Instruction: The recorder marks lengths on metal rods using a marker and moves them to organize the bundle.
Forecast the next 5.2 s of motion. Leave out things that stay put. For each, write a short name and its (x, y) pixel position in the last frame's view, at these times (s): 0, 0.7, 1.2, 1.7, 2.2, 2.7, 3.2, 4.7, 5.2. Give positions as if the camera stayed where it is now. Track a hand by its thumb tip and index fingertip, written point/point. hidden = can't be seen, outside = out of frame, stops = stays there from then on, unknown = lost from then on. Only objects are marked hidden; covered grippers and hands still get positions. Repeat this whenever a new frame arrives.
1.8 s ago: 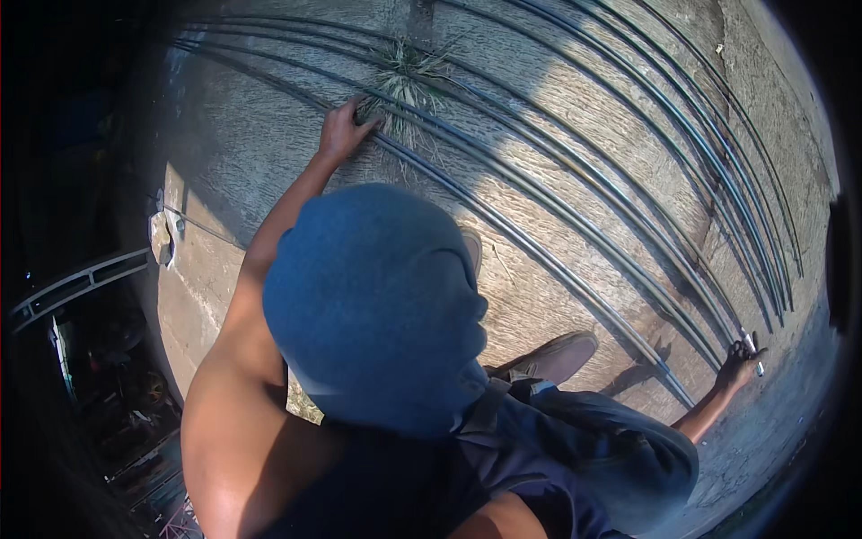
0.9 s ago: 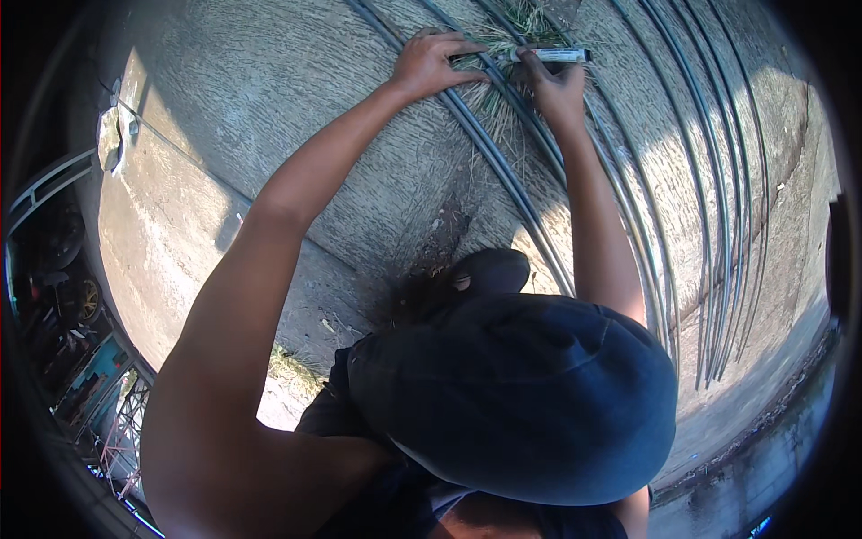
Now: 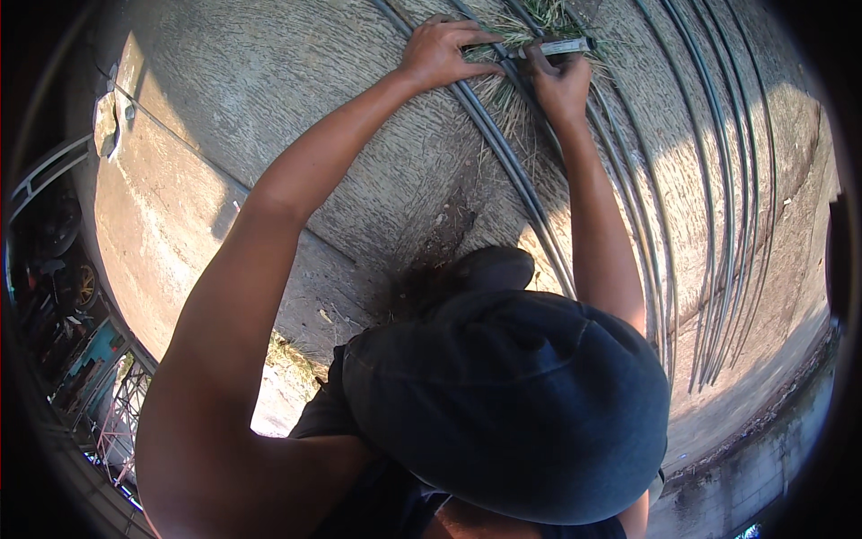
white permanent marker: (555, 47) (553, 52) (578, 55) (593, 207) (539, 139) (515, 135) (555, 201) (558, 155) (557, 166)
shorter gray metal rod: hidden hidden hidden (578, 181) (527, 118) (410, 21) (444, 63) (452, 17) (456, 21)
left hand: (495, 75)/(498, 39) (494, 78)/(495, 38) (500, 78)/(500, 38) (435, 39)/(434, 17) (328, 67)/(329, 46) (335, 67)/(335, 42) stops
right hand: (523, 46)/(528, 53) (527, 48)/(530, 54) (546, 46)/(547, 49) (588, 218)/(586, 193) (537, 147)/(527, 115) (502, 151)/(505, 117) (542, 216)/(550, 184) (549, 167)/(555, 133) (561, 183)/(562, 149)

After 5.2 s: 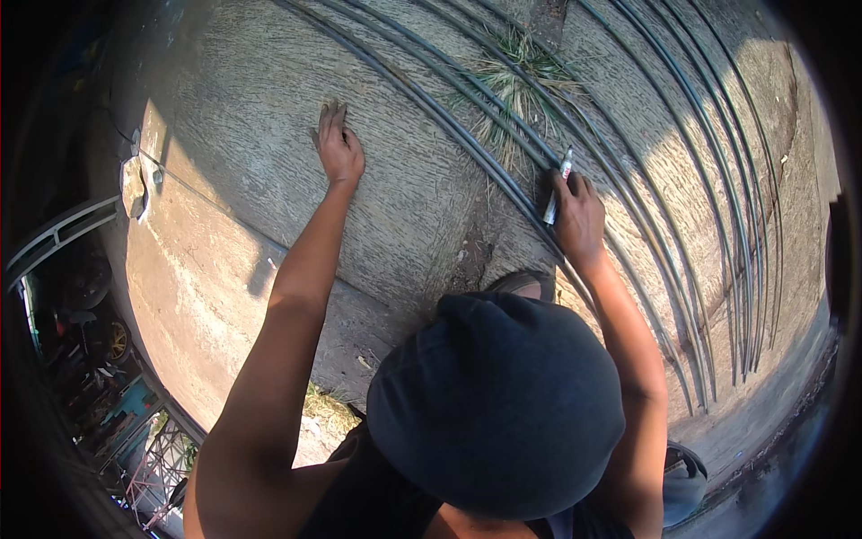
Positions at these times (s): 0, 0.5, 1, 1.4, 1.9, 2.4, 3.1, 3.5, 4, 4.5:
white permanent marker: (558, 187) (511, 133) (576, 168) (555, 145) (516, 113) (509, 105) (501, 104) (499, 100) (619, 164) (749, 271)
shorter gray metal rod: (444, 71) (418, 54) (455, 77) (447, 72) (432, 58) (429, 55) (411, 49) (375, 22) outside outside
right hand: (565, 202)/(558, 170) (520, 147)/(507, 121) (562, 181)/(563, 152) (533, 153)/(544, 131) (518, 119)/(510, 96) (507, 115)/(508, 91) (497, 117)/(492, 88) (498, 125)/(492, 86) (610, 157)/(621, 140) (749, 249)/(751, 227)

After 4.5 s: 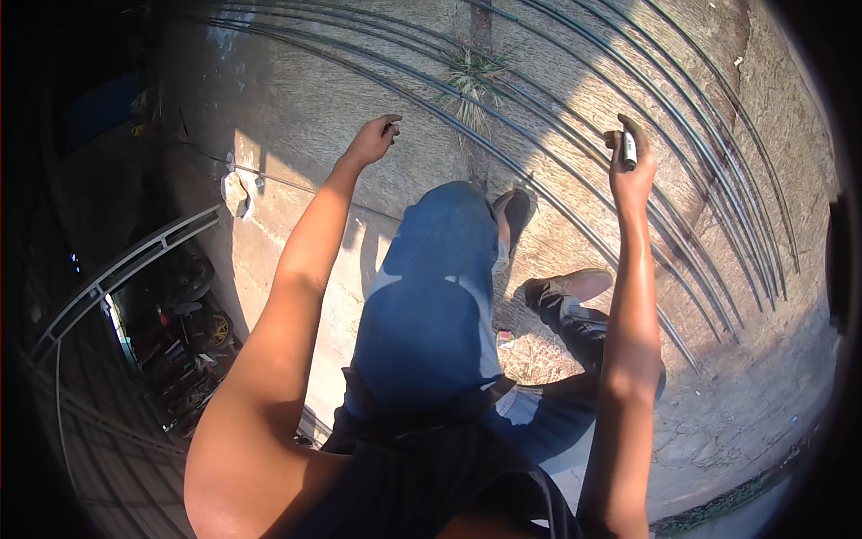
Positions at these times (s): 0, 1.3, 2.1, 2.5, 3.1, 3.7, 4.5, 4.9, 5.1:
white permanent marker: (629, 147) (352, 284) (164, 89) (135, 98) (129, 148) (166, 82) (249, 26) stops
left hand: (394, 128)/(401, 119) (157, 248)/(164, 235) (123, 110)/(131, 100) (127, 89)/(132, 82) (121, 81)/(126, 76) (163, 60)/(168, 58) (250, 34)/(251, 27) stops
right hand: (616, 131)/(620, 116) (328, 265)/(345, 222) (159, 88)/(173, 71) (132, 94)/(141, 85) (128, 143)/(132, 138) (166, 77)/(174, 72) (248, 25)/(251, 23) stops

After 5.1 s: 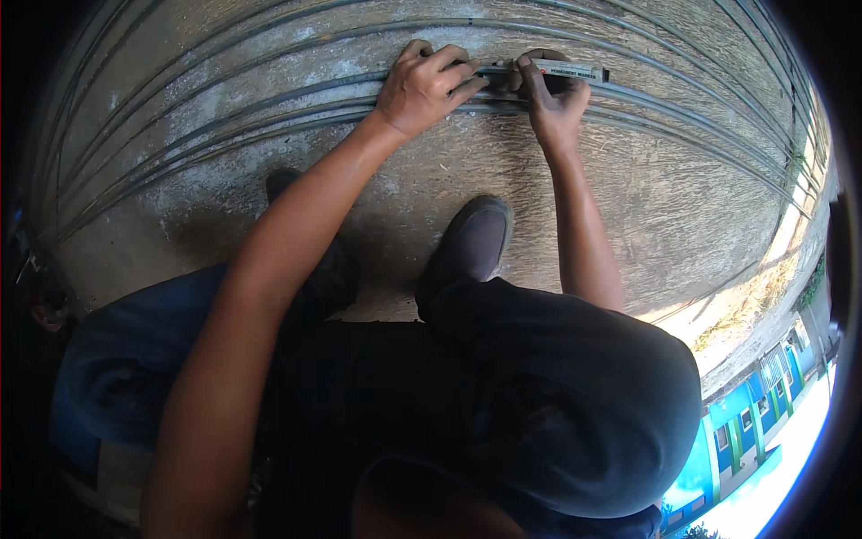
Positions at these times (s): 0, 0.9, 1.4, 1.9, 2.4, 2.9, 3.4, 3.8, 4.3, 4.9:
white permanent marker: (555, 69) (535, 70) (538, 69) (534, 69) (538, 66) (537, 66) stops
right hand: (518, 56)/(515, 65) (498, 63)/(503, 62) (501, 59)/(505, 62) (500, 60)/(503, 63) (502, 57)/(505, 58) (500, 58)/(502, 61) (503, 57)/(503, 59) (502, 59)/(504, 61) (503, 54)/(504, 58) (495, 60)/(498, 61)

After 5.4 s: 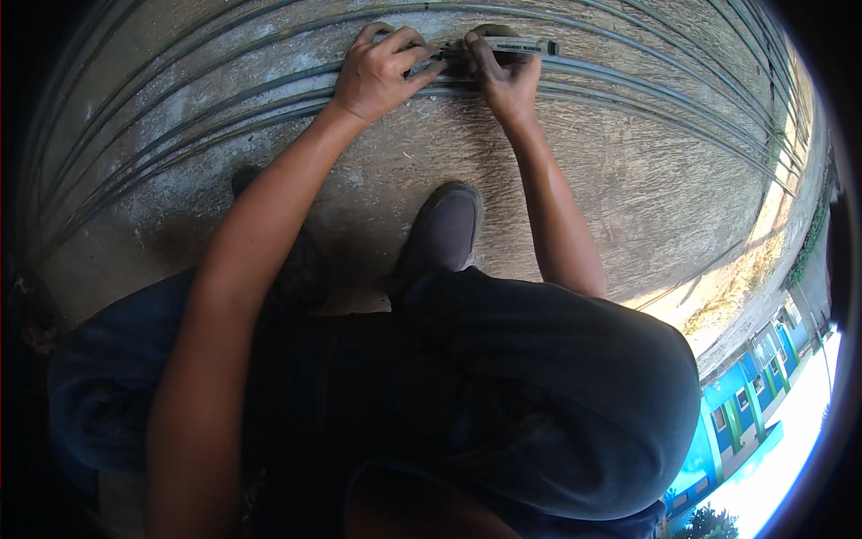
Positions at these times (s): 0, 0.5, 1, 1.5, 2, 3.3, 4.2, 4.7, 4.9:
white permanent marker: (504, 46) (515, 78) (522, 79) (505, 71) (504, 73) (557, 86) (294, 131) (648, 97) (658, 99)
shorter gray metal rod: (620, 78) (606, 82) (608, 89) (596, 88) (567, 82) (327, 99) (256, 107) (373, 70) (371, 72)
left hand: (432, 67)/(429, 51) (430, 61)/(431, 42) (433, 79)/(430, 63) (440, 80)/(437, 61) (441, 68)/(438, 56) (118, 134)/(112, 120) (201, 143)/(197, 126) (202, 134)/(199, 121) (204, 133)/(201, 122)
right hand: (467, 43)/(468, 40) (502, 87)/(504, 52) (505, 95)/(510, 50) (511, 86)/(505, 43) (504, 74)/(493, 48) (539, 80)/(543, 55) (311, 122)/(296, 102) (646, 99)/(660, 87) (659, 104)/(673, 94)

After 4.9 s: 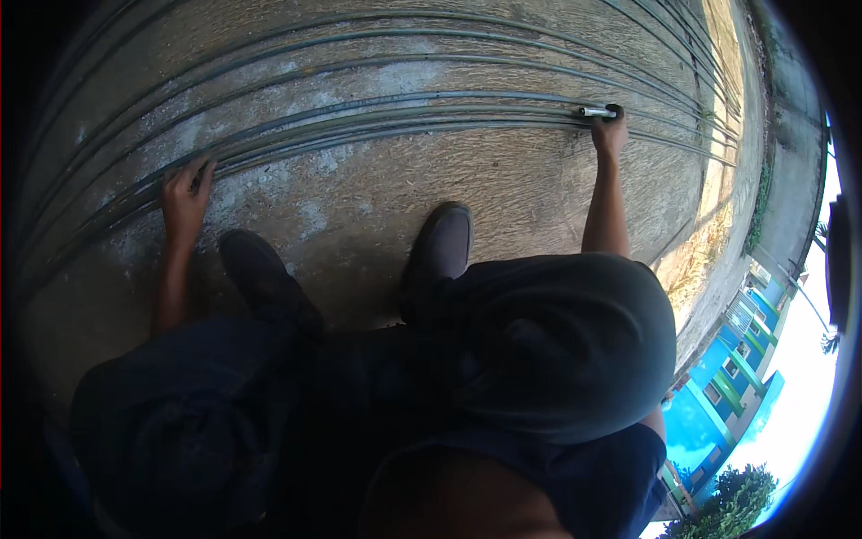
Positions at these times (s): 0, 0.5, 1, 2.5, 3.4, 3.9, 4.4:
white permanent marker: (598, 112) (566, 107) (478, 113) (444, 113) stops
shorter gray metal rod: (357, 117) (318, 126) (299, 128) (286, 128) stops
left hand: (211, 169)/(207, 157) (163, 181)/(154, 172) (179, 176)/(170, 170) (196, 169)/(188, 162) (196, 168)/(189, 162) (197, 169)/(197, 157) (197, 168)/(200, 156)
right hand: (599, 116)/(609, 105) (557, 107)/(578, 101) (480, 110)/(493, 96) (441, 113)/(455, 99) stops

